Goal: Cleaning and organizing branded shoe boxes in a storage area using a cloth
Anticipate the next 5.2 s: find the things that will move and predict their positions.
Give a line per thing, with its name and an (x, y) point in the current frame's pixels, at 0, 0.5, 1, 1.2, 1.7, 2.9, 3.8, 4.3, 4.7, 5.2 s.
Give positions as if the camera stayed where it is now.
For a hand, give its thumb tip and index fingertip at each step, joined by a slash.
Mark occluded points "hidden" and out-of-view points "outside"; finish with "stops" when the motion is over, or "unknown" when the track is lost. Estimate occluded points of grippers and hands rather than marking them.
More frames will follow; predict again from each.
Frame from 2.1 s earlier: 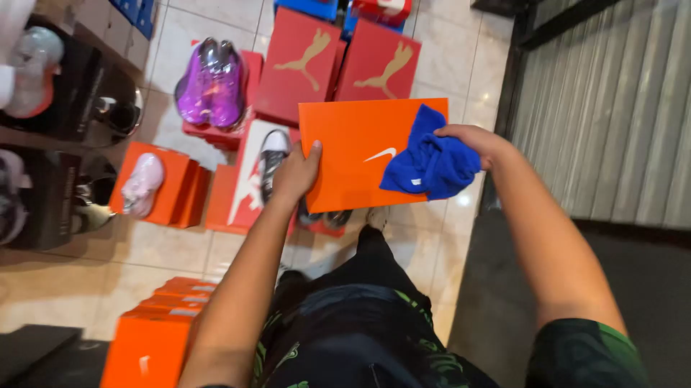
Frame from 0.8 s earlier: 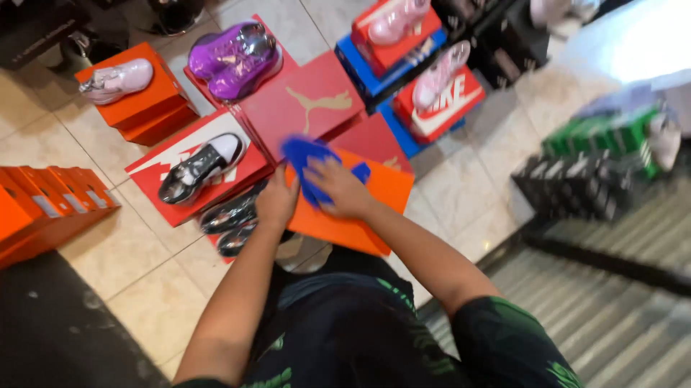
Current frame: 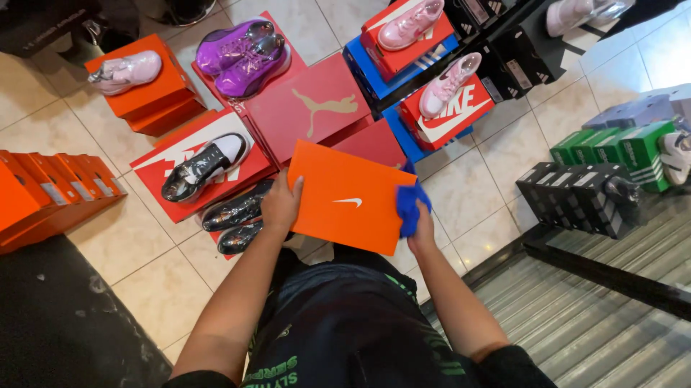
blue cloth: (410, 205) (398, 178) (317, 145) (348, 182) (385, 192) (274, 203) (283, 200) (300, 242) (338, 290) (428, 251)
orange Nike shoe box: (348, 198) (348, 198) (352, 199) (351, 192) (344, 194) (348, 197) (354, 193) (353, 239) stops
left hand: (301, 179)/(288, 172) (304, 179)/(292, 172) (303, 176)/(292, 169) (302, 177)/(292, 170) (299, 176)/(290, 169) (274, 211)/(278, 216) (281, 208)/(276, 196) (303, 236)/(309, 221) (356, 301)/(368, 265) (296, 328)/(301, 305)
right hand: (417, 199)/(414, 198) (372, 174)/(377, 154) (291, 141)/(299, 126) (320, 226)/(310, 199) (340, 180)/(361, 157) (359, 207)/(371, 179) (388, 177)/(396, 155) (360, 298)/(368, 229) (358, 284)/(361, 252) (386, 258)/(383, 235)

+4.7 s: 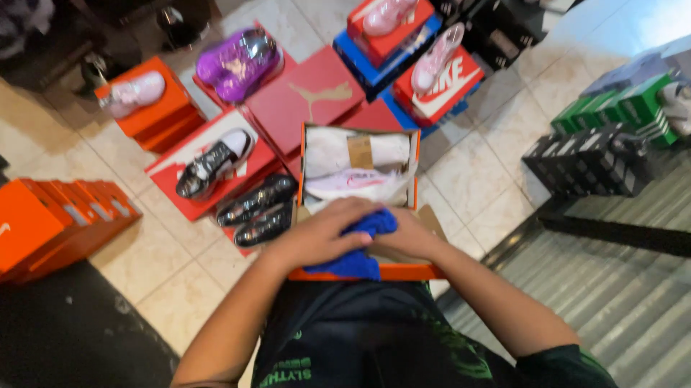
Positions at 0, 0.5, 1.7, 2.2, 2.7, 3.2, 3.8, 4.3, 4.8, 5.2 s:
blue cloth: (354, 246) (437, 193) (370, 237) (504, 183) (464, 264) (419, 199) (414, 206) (297, 257) (240, 252) (122, 202)
orange Nike shoe box: (360, 194) (364, 193) (333, 180) (364, 175) (384, 164) (365, 167) (347, 179) (149, 281) (68, 286) outside
left hand: (372, 240)/(379, 209) (318, 286)/(320, 266) (325, 273)/(311, 268) (328, 250)/(320, 242) (333, 145)/(338, 129) (317, 146)/(305, 150) (299, 174)/(289, 156) (93, 304)/(99, 281) (21, 307)/(25, 286) outside/(9, 270)
right hand: (374, 244)/(373, 215) (397, 207)/(391, 185) (389, 252)/(384, 244) (469, 222)/(449, 209) (454, 248)/(447, 240) (422, 176)/(423, 177) (411, 182)/(408, 187) (281, 237)/(295, 229) (216, 230)/(238, 224) (89, 184)/(125, 178)

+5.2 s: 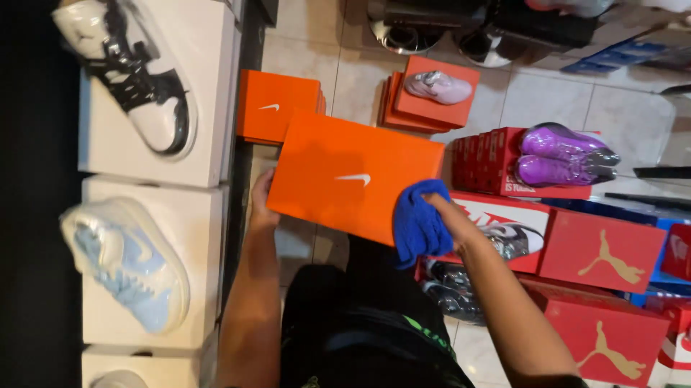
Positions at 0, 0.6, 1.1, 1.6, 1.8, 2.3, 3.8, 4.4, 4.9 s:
blue cloth: (420, 223) (357, 132) (306, 121) (338, 142) (362, 179) (450, 197) (537, 293) outside outside
orange Nike shoe box: (354, 176) (304, 121) (252, 107) (283, 106) stops
orange Nike shoe box: (405, 153) (405, 153) (405, 153) (405, 153) (405, 153) (417, 170) (491, 194) (513, 366) (546, 369)
left hand: (268, 172)/(277, 173) (247, 123)/(249, 117) (275, 111)/(259, 93) (286, 109)/(272, 96) (337, 138)/(334, 131) (384, 169)/(378, 165) (477, 123)/(443, 120) (554, 328)/(511, 293) (570, 341)/(529, 316)
right hand: (425, 198)/(428, 197) (357, 118)/(361, 121) (308, 103)/(309, 110) (340, 128)/(340, 123) (366, 159)/(371, 159) (450, 181)/(459, 180) (544, 261)/(544, 247) outside outside

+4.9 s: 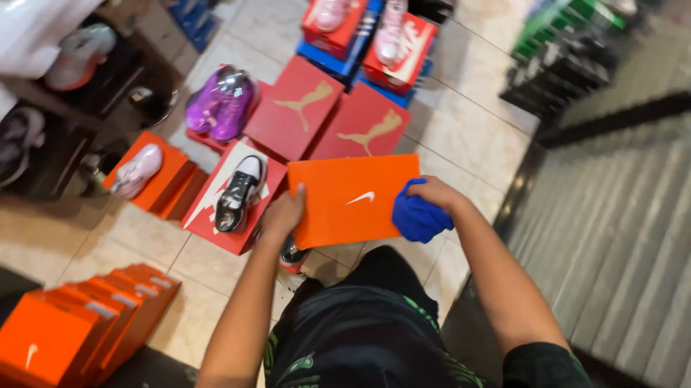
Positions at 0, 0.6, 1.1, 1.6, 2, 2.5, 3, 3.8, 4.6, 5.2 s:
blue cloth: (419, 212) (417, 99) (383, 142) (368, 134) (361, 101) (383, 82) (424, 128) (371, 186) (353, 210) (323, 211)
orange Nike shoe box: (355, 199) (365, 141) (365, 140) (364, 141) (360, 144) (365, 141) (365, 141) (365, 133) (368, 140) (382, 139)
left hand: (298, 189)/(291, 203) (322, 152)/(317, 169) (322, 159)/(301, 152) (322, 160)/(302, 153) (321, 157)/(302, 153) (321, 156)/(302, 151) (322, 155)/(302, 150) (380, 187)/(358, 165) (332, 190)/(326, 181) (318, 189)/(307, 178)
right hand: (405, 197)/(406, 193) (411, 79)/(409, 71) (358, 173)/(342, 158) (351, 170)/(335, 148) (310, 131)/(322, 124) (355, 101)/(356, 91) (424, 119)/(418, 118) (370, 171)/(358, 175) (382, 135)/(372, 101) (465, 67)/(450, 75)

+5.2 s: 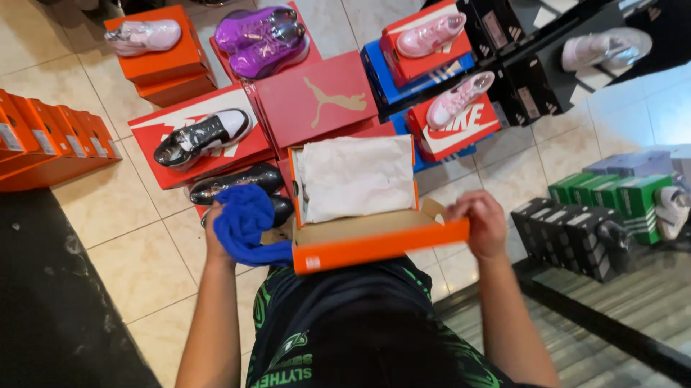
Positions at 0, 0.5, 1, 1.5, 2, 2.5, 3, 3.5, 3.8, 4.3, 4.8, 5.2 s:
blue cloth: (248, 224) (369, 261) (325, 273) (330, 275) (503, 247) (421, 198) (358, 250) (217, 276) (145, 235) (36, 125) outside outside
orange Nike shoe box: (356, 199) (360, 213) (356, 217) (362, 209) (361, 172) (350, 170) (251, 256) (71, 278) outside outside outside outside
left hand: (261, 201)/(260, 182) (368, 259)/(374, 228) (300, 253)/(293, 234) (303, 250)/(294, 230) (297, 195)/(290, 188) (309, 174)/(294, 169) (181, 293)/(173, 269) outside outside outside outside outside
right hand: (477, 200)/(461, 193) (369, 284)/(369, 220) (343, 271)/(321, 255) (339, 268)/(322, 255) (470, 200)/(459, 195) (398, 175)/(404, 163) (328, 232)/(337, 214) (163, 252)/(198, 222) (87, 208)/(130, 190) outside/(30, 98) outside outside

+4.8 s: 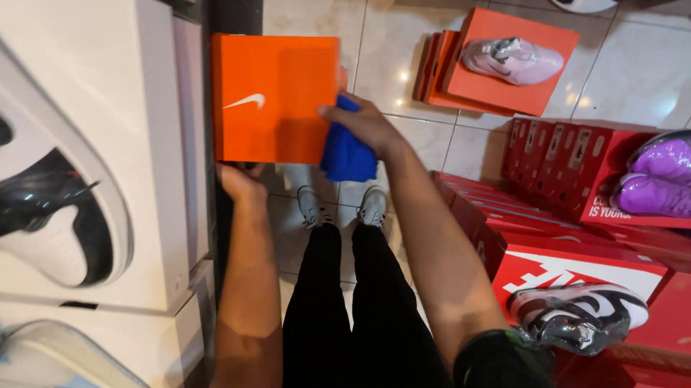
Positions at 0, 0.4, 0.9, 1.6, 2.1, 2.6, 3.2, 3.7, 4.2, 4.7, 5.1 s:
blue cloth: (348, 147) (325, 154) (316, 146) (397, 165) (512, 82) (517, 106) outside outside outside outside outside
orange Nike shoe box: (275, 99) (256, 95) (248, 85) (273, 75) (273, 75) (273, 75) (273, 75) (273, 75) (273, 75) (273, 75) hidden
plastic-wrapped pale pink sneaker: (512, 60) (512, 60) (512, 60) (512, 60) (512, 60) (512, 63) outside outside outside outside outside
left hand: (208, 148)/(221, 146) (205, 153)/(216, 149) (212, 160)/(221, 155) (378, 178)/(378, 178) (454, 93)/(448, 77) (483, 84)/(482, 55) outside outside outside outside outside
right hand: (314, 113)/(330, 92) (298, 115)/(321, 98) (299, 101)/(317, 85) (420, 129)/(407, 135) (539, 92)/(561, 101) (552, 108)/(548, 117) outside outside outside outside outside

